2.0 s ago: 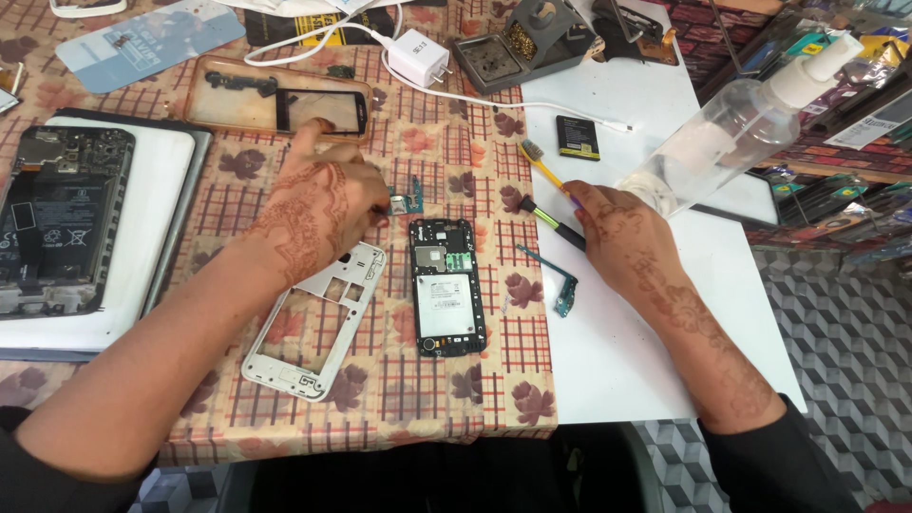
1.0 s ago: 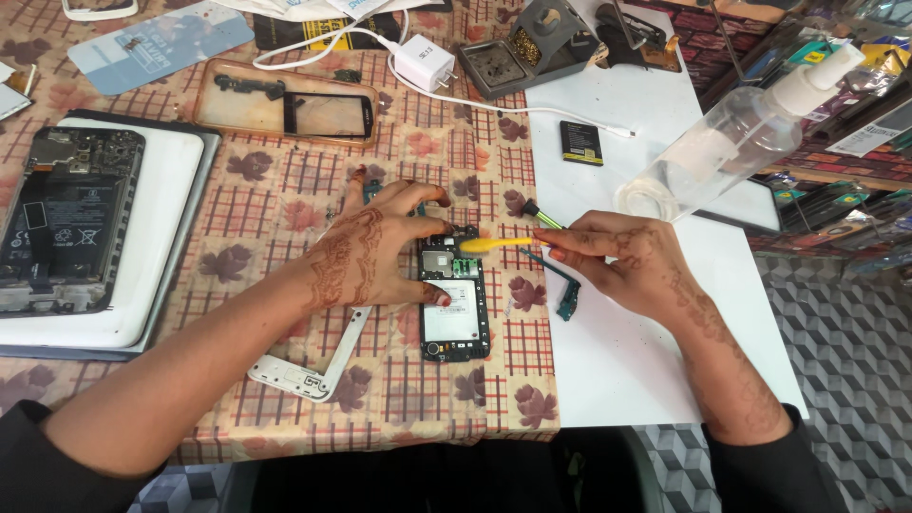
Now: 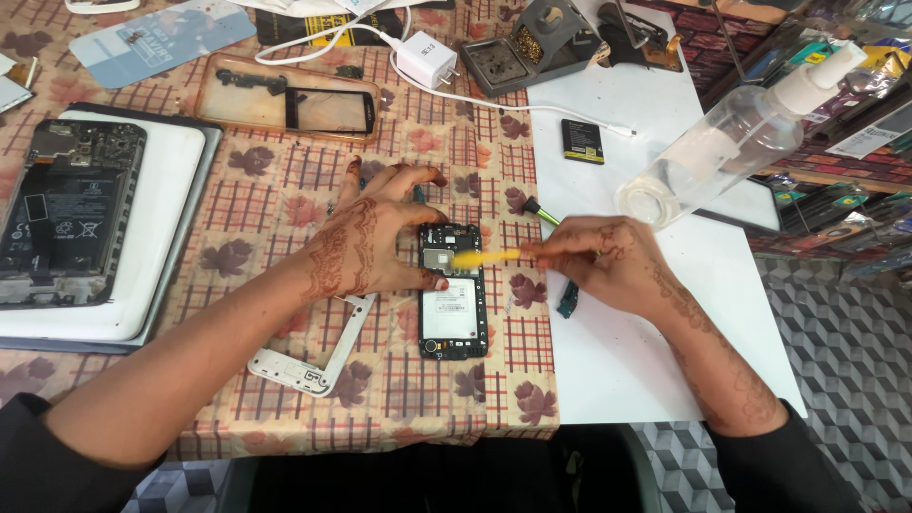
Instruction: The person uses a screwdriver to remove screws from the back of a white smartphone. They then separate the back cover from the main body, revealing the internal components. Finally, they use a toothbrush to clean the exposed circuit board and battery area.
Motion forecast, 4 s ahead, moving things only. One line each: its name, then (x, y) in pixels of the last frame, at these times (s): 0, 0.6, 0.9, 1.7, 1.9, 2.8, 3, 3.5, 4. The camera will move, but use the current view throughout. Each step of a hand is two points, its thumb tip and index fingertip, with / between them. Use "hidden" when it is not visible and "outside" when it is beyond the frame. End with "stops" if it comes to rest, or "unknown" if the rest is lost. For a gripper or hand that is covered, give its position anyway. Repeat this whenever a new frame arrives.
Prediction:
yellow and purple toothbrush: (533, 252) (545, 260) (556, 232) (550, 228) (531, 229) (487, 227) (525, 222) (552, 220) (491, 226)
left hand: (437, 296)/(441, 232) (438, 290)/(438, 232) (437, 290)/(439, 232) (438, 293)/(433, 232) (440, 291)/(434, 229) (438, 292)/(432, 226) (438, 293)/(432, 227) (440, 291)/(425, 224) (439, 292)/(423, 215)
right hand: (543, 264)/(527, 246) (560, 265)/(542, 247) (566, 253)/(546, 231) (552, 245)/(540, 222) (531, 247)/(519, 226) (523, 245)/(485, 222) (544, 235)/(521, 213) (568, 232)/(545, 212) (536, 245)/(489, 218)

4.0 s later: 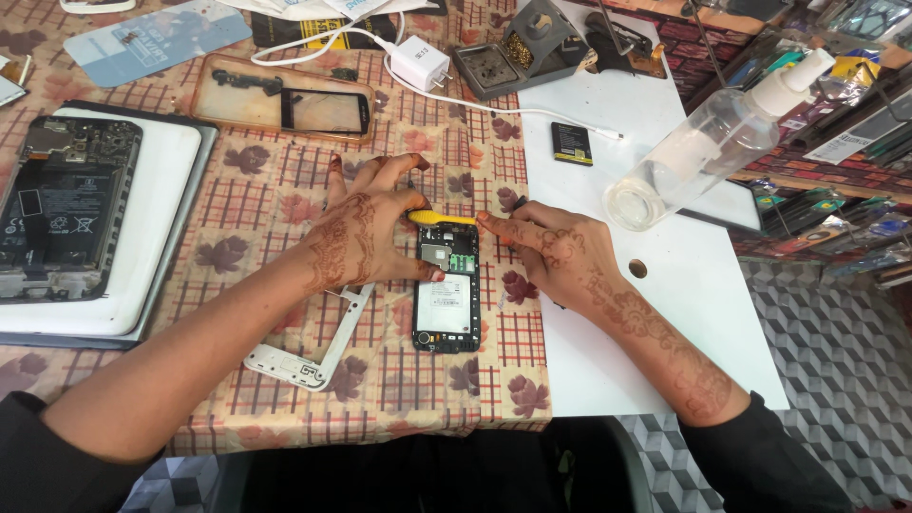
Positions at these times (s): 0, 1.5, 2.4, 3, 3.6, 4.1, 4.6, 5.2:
yellow and purple toothbrush: (484, 222) (493, 223) (499, 232) (513, 222) (525, 250) (564, 179) (564, 184) (553, 179)
teal main circuit board: (364, 181) (364, 181) (364, 181) (364, 181) (364, 181) (364, 181) (388, 200) (414, 192)
left hand: (433, 289)/(417, 213) (423, 319)/(419, 210) (422, 317)/(419, 211) (423, 315)/(418, 213) (423, 315)/(418, 212) (417, 274)/(409, 183) (363, 224)/(358, 169) (392, 179)/(390, 163)
right hand: (527, 242)/(482, 215) (526, 249)/(487, 221) (525, 248)/(490, 229) (535, 240)/(509, 218) (546, 256)/(523, 239) (575, 200)/(557, 166) (586, 204)/(569, 175) (551, 201)/(547, 185)

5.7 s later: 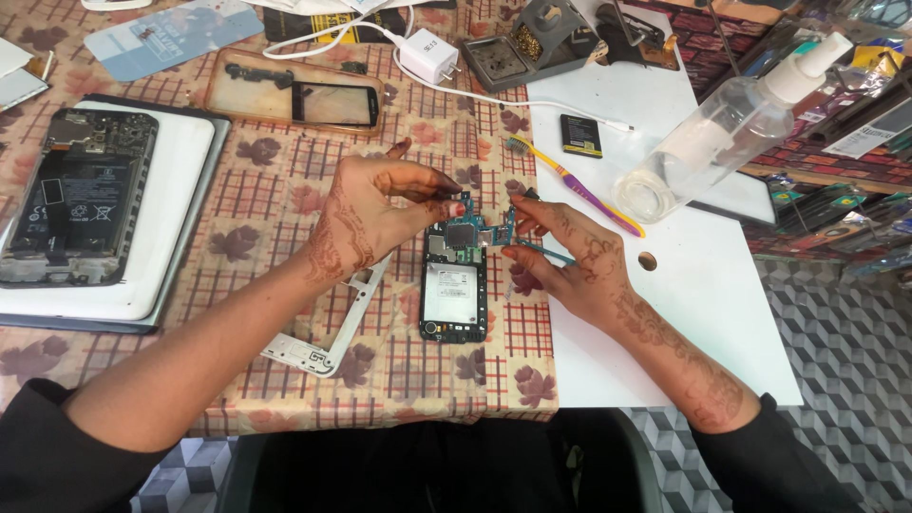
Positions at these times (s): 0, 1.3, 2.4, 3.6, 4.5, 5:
yellow and purple toothbrush: (576, 185) (576, 185) (576, 185) (576, 185) (576, 187) (579, 158)
teal main circuit board: (477, 228) (457, 234) (459, 236) (461, 242) (459, 236) (455, 225)
opened black phone body with white label: (453, 278) (453, 278) (454, 276) (453, 280) (451, 271) (444, 260)
left hand: (453, 211)/(449, 189) (427, 250)/(431, 204) (408, 247)/(433, 252) (406, 256)/(427, 255) (435, 263)/(446, 219) (425, 255)/(451, 238)
right hand: (510, 259)/(514, 196) (483, 275)/(482, 225) (512, 263)/(479, 243) (575, 205)/(552, 198) (597, 196)/(595, 169) (590, 180)/(578, 144)

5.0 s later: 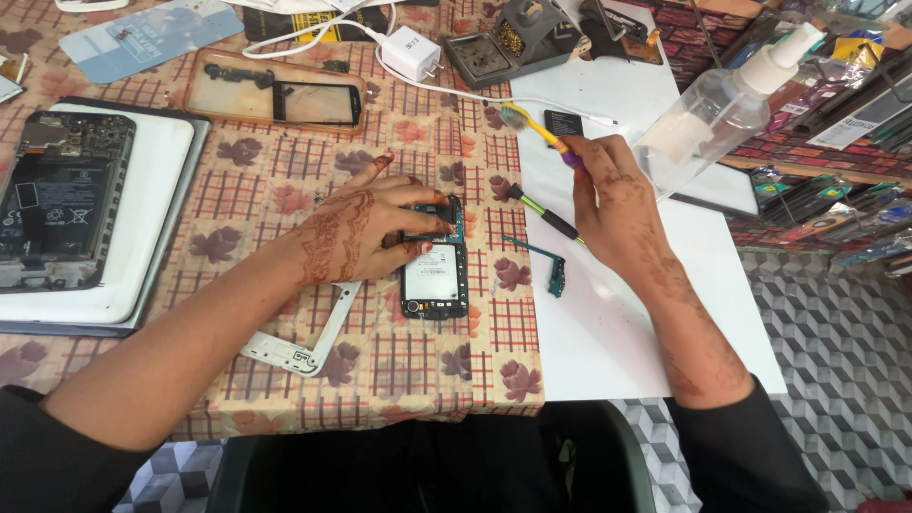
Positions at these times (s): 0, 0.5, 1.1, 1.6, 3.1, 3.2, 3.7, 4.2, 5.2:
yellow and purple toothbrush: (567, 152) (556, 248) (540, 245) (543, 239) (515, 287) (492, 286) (509, 282) (481, 285) (557, 197)
left hand: (416, 253)/(442, 235) (413, 253)/(441, 241) (416, 252)/(443, 238) (415, 257)/(443, 242) (425, 256)/(438, 246) (424, 255)/(439, 244) (424, 256)/(441, 243) (423, 257)/(436, 245) (419, 255)/(439, 216)
right hand: (579, 175)/(567, 139) (556, 264)/(535, 229) (548, 259)/(517, 235) (550, 254)/(520, 235) (528, 289)/(499, 282) (506, 288)/(472, 282) (514, 292)/(490, 277) (498, 290)/(466, 279) (561, 236)/(556, 221)

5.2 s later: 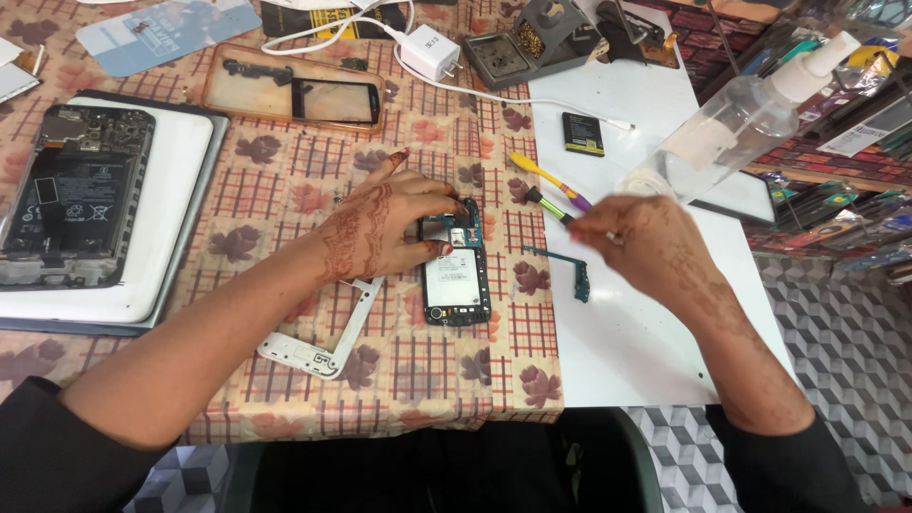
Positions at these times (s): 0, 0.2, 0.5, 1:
teal sub-board with flex cable: (580, 272) (579, 277) (561, 274) (475, 296)
left hand: (434, 255)/(454, 216) (445, 246)/(452, 203) (438, 228)/(439, 195) (448, 252)/(445, 234)
right hand: (577, 239)/(572, 224) (569, 271)/(569, 254) (565, 260)/(563, 248) (501, 287)/(474, 222)

